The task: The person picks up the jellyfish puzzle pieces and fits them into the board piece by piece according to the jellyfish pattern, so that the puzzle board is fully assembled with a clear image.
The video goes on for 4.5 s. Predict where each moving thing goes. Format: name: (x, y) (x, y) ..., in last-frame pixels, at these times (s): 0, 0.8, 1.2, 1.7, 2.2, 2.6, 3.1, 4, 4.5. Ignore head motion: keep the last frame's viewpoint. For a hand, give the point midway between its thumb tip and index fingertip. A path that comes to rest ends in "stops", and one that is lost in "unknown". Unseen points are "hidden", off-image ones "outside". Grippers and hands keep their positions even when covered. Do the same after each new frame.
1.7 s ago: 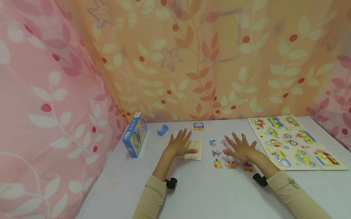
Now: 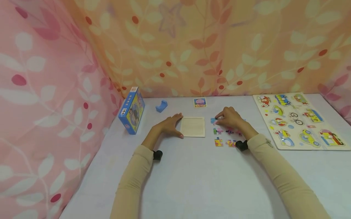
blue corner puzzle piece with pink patch: (214, 121) (214, 120) (209, 117) (189, 122) stops
pink jellyfish head-top puzzle piece: (228, 122) (228, 122) (228, 122) (228, 122) (228, 122) (228, 122) (228, 122) (228, 121) (220, 117)
right hand: (216, 121) (216, 120) (210, 119) (191, 122) (188, 121) (194, 118) (231, 117) (231, 120) (222, 118)

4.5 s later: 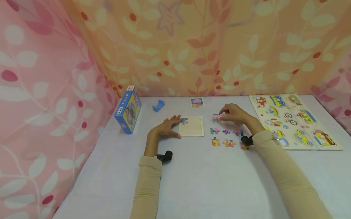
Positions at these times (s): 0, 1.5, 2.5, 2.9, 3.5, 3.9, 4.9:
pink jellyfish head-top puzzle piece: (217, 117) (189, 121) stops
light blue corner puzzle piece: (239, 122) (239, 122) (239, 122) (239, 122) (239, 122) (240, 121) (205, 118)
right hand: (219, 118) (191, 119) (190, 120) (197, 118) (235, 116) (241, 121) (207, 119)

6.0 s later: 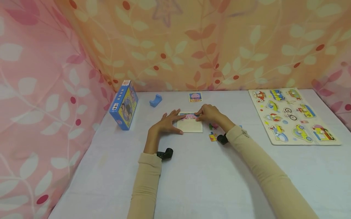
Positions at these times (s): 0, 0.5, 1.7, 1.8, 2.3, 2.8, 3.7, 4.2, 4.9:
green and pink edge puzzle piece: (213, 127) (213, 127) (213, 127) (213, 127) (214, 127) (192, 124) (183, 122) stops
right hand: (195, 117) (195, 118) (214, 122) (215, 123) (215, 128) (194, 124) (184, 122) stops

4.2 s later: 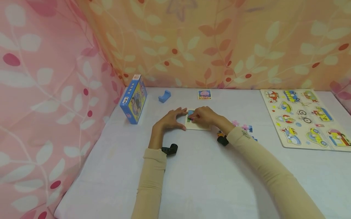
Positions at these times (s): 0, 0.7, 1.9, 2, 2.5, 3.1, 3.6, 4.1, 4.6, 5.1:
pink jellyfish face puzzle piece: (236, 124) hidden (235, 125) (235, 125) (230, 120) (208, 116) (197, 117) (196, 118) stops
right hand: (190, 119) (191, 117) (238, 126) (238, 126) (233, 121) (211, 116) (201, 118) (197, 120) (196, 120) (206, 115)

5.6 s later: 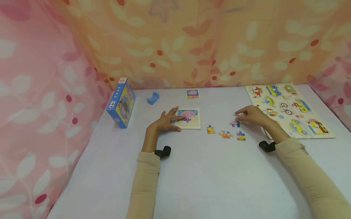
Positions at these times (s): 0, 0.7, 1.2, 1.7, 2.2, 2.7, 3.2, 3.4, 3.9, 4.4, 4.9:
pink and blue edge puzzle piece: (235, 124) (234, 124) (226, 119) (209, 115) (194, 118) stops
right hand: (235, 117) (238, 124) (231, 119) (214, 115) (198, 119) (194, 118) (193, 118) (192, 118) (198, 117) (212, 127) (213, 130)

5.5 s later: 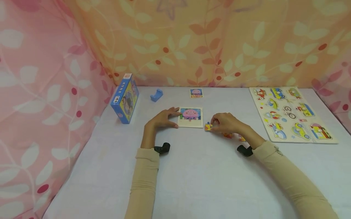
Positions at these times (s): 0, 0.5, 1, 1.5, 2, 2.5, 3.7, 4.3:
yellow and orange corner puzzle piece: (208, 127) (186, 122) (183, 121) stops
right hand: (211, 128) (190, 123) (186, 123) (182, 122) (181, 120) (184, 124) stops

